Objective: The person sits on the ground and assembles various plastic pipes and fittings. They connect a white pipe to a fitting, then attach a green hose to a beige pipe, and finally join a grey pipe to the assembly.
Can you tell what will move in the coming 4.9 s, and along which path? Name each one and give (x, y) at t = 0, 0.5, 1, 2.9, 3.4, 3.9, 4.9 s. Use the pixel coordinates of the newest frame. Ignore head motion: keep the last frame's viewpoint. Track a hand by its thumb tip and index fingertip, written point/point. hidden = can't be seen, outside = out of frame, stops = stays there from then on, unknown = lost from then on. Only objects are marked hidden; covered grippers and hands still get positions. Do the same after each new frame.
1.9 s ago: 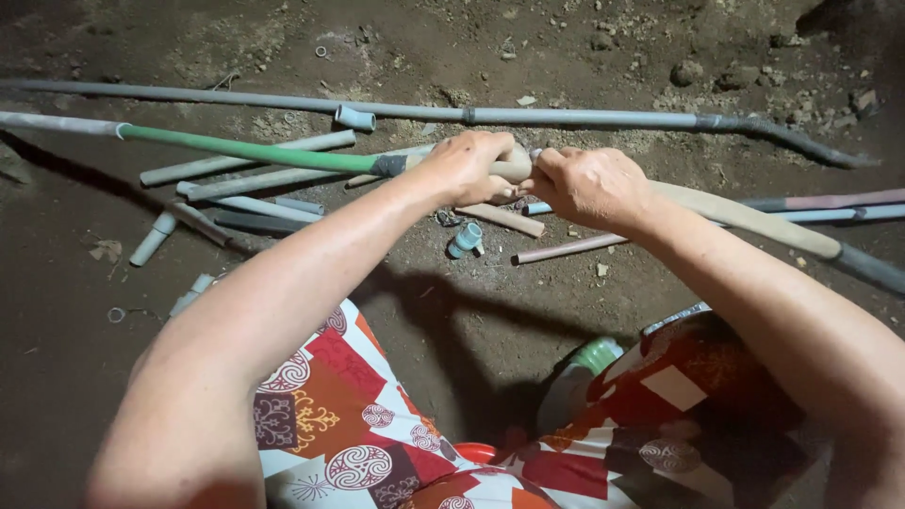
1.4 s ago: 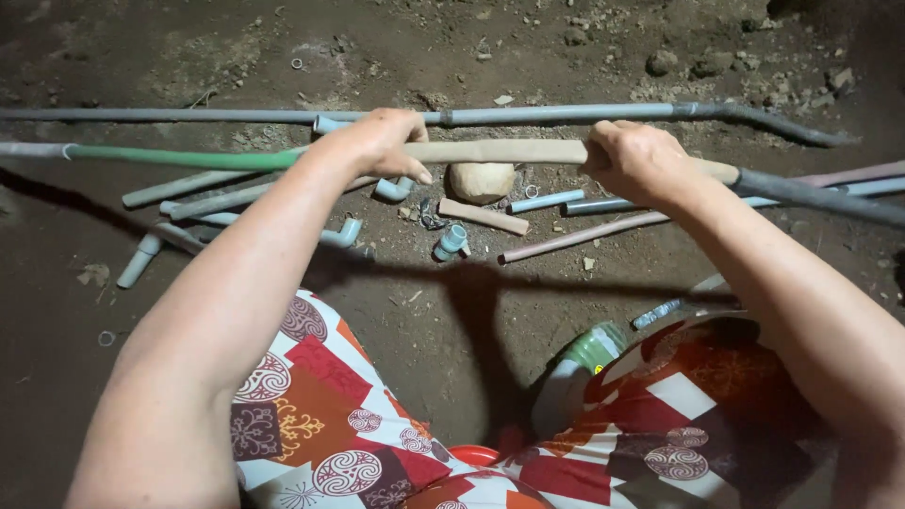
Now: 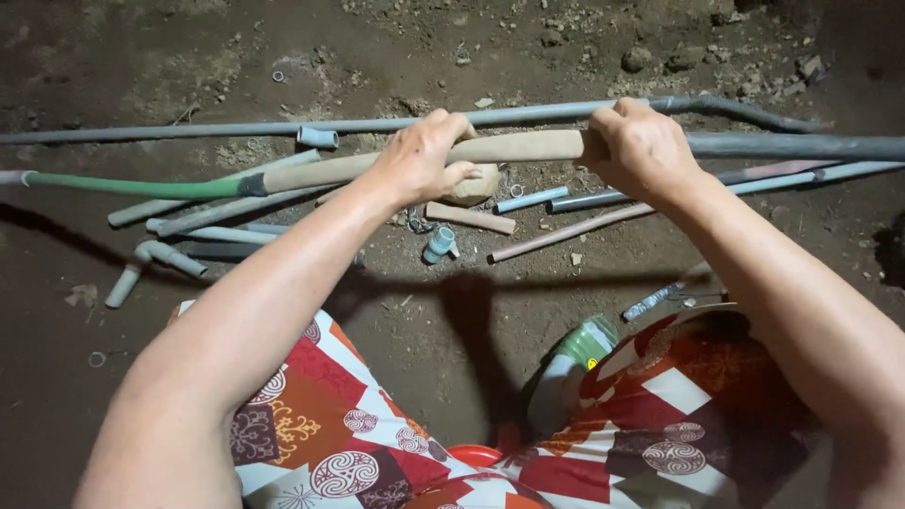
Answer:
green, beige and grey joined hose: (488, 148) (478, 165) (482, 173) (471, 188) (468, 159) (450, 162) (423, 172)
white pipe: (11, 178) (16, 180) outside outside outside outside outside
left hand: (473, 168)/(467, 138) (505, 186)/(507, 149) (515, 189)/(506, 165) (409, 201)/(399, 190) (387, 184)/(373, 166) (406, 201)/(397, 167) (457, 179)/(470, 170)
right hand: (588, 147)/(606, 136) (540, 157)/(561, 154) (543, 165)/(566, 166) unknown

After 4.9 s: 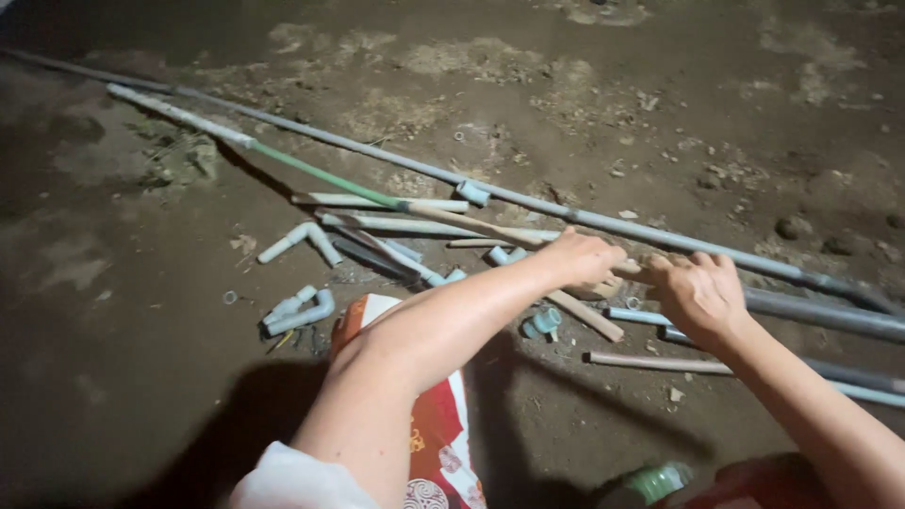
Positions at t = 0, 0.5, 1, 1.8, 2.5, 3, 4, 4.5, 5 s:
green, beige and grey joined hose: (566, 252) (564, 261) (560, 263) (552, 249) (547, 257) (548, 256) (537, 266) (534, 247) (534, 248)
white pipe: (181, 115) (223, 116) (243, 123) (252, 128) (262, 129) (257, 133) (251, 131) stops
left hand: (597, 269)/(610, 266) (613, 294)/(618, 277) (610, 297)/(618, 288) (621, 281)/(624, 273) (616, 277)/(615, 276) (606, 277)/(608, 273) (604, 294)/(606, 289) (599, 273)/(603, 265) (604, 261)/(614, 255)
right hand: (651, 292)/(652, 270) (644, 302)/(664, 300) (649, 308)/(661, 300) (647, 285)/(649, 284) (641, 293)/(644, 292) (632, 299)/(642, 298) (631, 305)/(641, 303) (631, 285)/(642, 279) (640, 276)/(651, 267)

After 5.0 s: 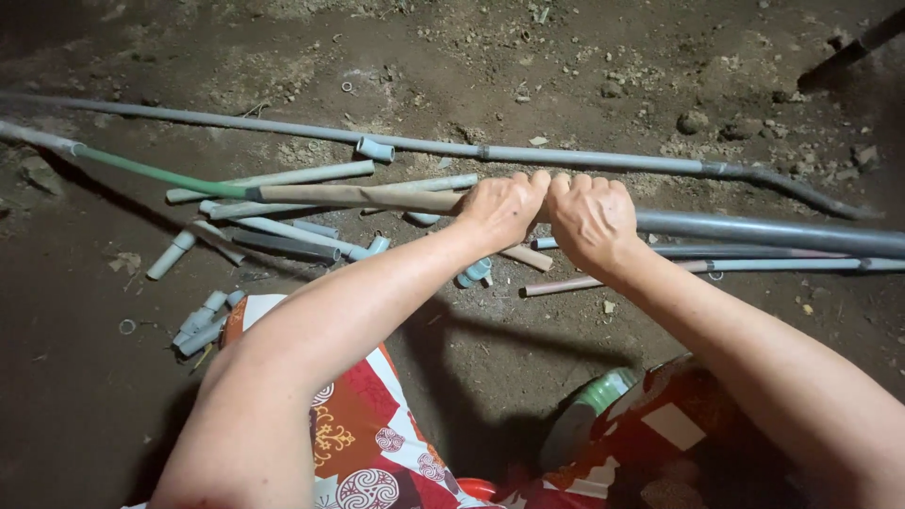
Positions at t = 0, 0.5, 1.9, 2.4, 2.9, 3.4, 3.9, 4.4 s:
green, beige and grey joined hose: (450, 202) (449, 206) (455, 203) (469, 204) (503, 207) (516, 209) (505, 218) (553, 199)
white pipe: (31, 136) (25, 137) (8, 135) outside (40, 140) (34, 130) stops
left hand: (523, 202)/(531, 193) (523, 215)/(528, 212) (490, 226)/(490, 202) (520, 215)/(523, 205) (535, 228)/(535, 208) (538, 218)/(543, 209) (549, 215)/(547, 222) (540, 200)/(549, 200)
right hand: (560, 209)/(570, 198) (560, 217)/(563, 214) (550, 216)/(559, 223) (557, 205)/(566, 204) (584, 207)/(597, 211) (577, 202)/(584, 202) (571, 221)/(575, 214) (591, 209)/(616, 208)

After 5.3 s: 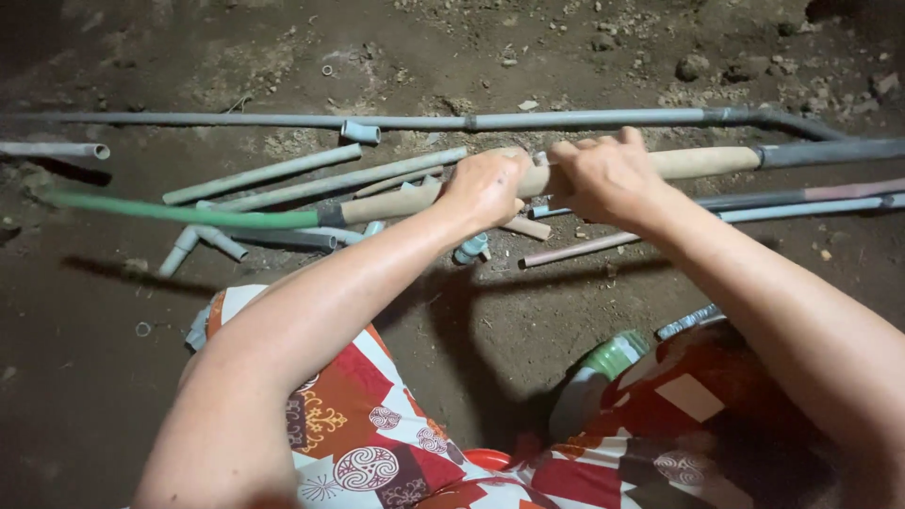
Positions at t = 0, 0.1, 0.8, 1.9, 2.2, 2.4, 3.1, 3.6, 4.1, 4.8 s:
green, beige and grey joined hose: (544, 180) (545, 180) (583, 127) (679, 134) (693, 129) (703, 134) (694, 151) (686, 150) (679, 150) (677, 142)
left hand: (518, 206)/(514, 180) (520, 207)/(517, 182) (464, 169)/(452, 143) (506, 152)/(512, 117) (507, 192)/(491, 166) (520, 139)/(497, 109) (513, 102)/(491, 89) (518, 103)/(498, 90) (515, 104)/(498, 92) (505, 92)/(496, 74)
right hand: (555, 200)/(563, 174) (550, 197)/(559, 178) (624, 127)/(620, 126) (545, 152)/(556, 145) (560, 136)/(565, 107) (563, 138)/(562, 113) (560, 130)/(559, 98) (556, 112)/(558, 110) (558, 105)/(564, 105) (590, 105)/(577, 77)

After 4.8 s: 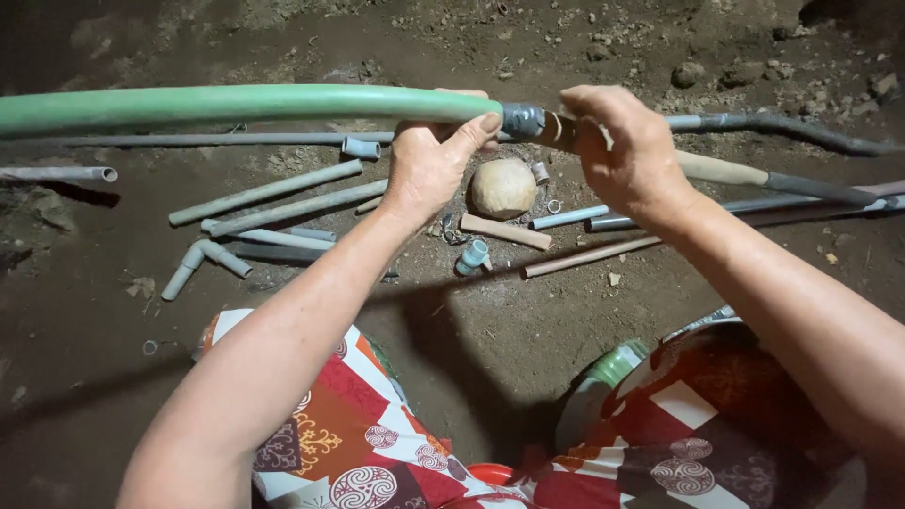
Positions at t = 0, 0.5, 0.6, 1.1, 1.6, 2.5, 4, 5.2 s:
green, beige and grey joined hose: (665, 160) (652, 167) (662, 161) (684, 145) (669, 152) (658, 179) (551, 160) (532, 165)
left hand: (493, 115)/(484, 97) (486, 118)/(471, 107) (491, 116)/(475, 101) (503, 112)/(483, 93) (493, 118)/(476, 81) (527, 224)/(527, 212) (496, 186)/(495, 143) (496, 190)/(509, 156)
right hand: (578, 124)/(564, 98) (556, 169)/(529, 134) (560, 154)/(538, 133) (573, 143)/(582, 125) (567, 140)/(591, 136) (549, 171)/(578, 157) (567, 157)/(577, 166) (542, 168)/(559, 165)

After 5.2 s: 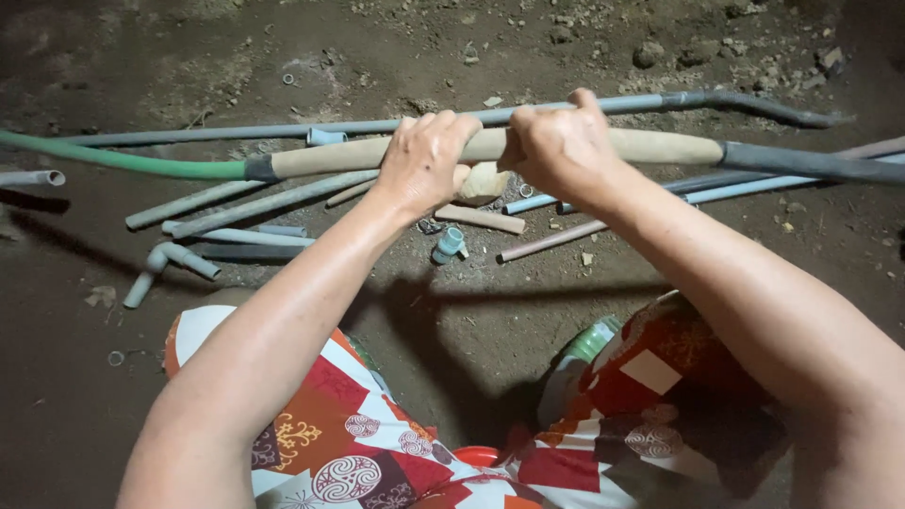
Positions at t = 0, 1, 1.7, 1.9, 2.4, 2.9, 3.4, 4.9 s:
green, beige and grey joined hose: (495, 144) (451, 155) (449, 179) (449, 182) (432, 203) (429, 204) (427, 200) (425, 183)
left hand: (461, 171)/(472, 136) (439, 173)/(433, 157) (468, 192)/(458, 163) (468, 202)/(461, 170) (472, 196)/(472, 172) (478, 200)/(477, 181) (466, 194)/(474, 174) (450, 198)/(453, 167)
right hand: (505, 146)/(521, 142) (537, 119)/(553, 112) (533, 153)/(545, 148) (533, 154)/(551, 158) (515, 169)/(512, 161) (507, 181)/(515, 176) (505, 178)/(513, 169) (516, 162)/(531, 165)

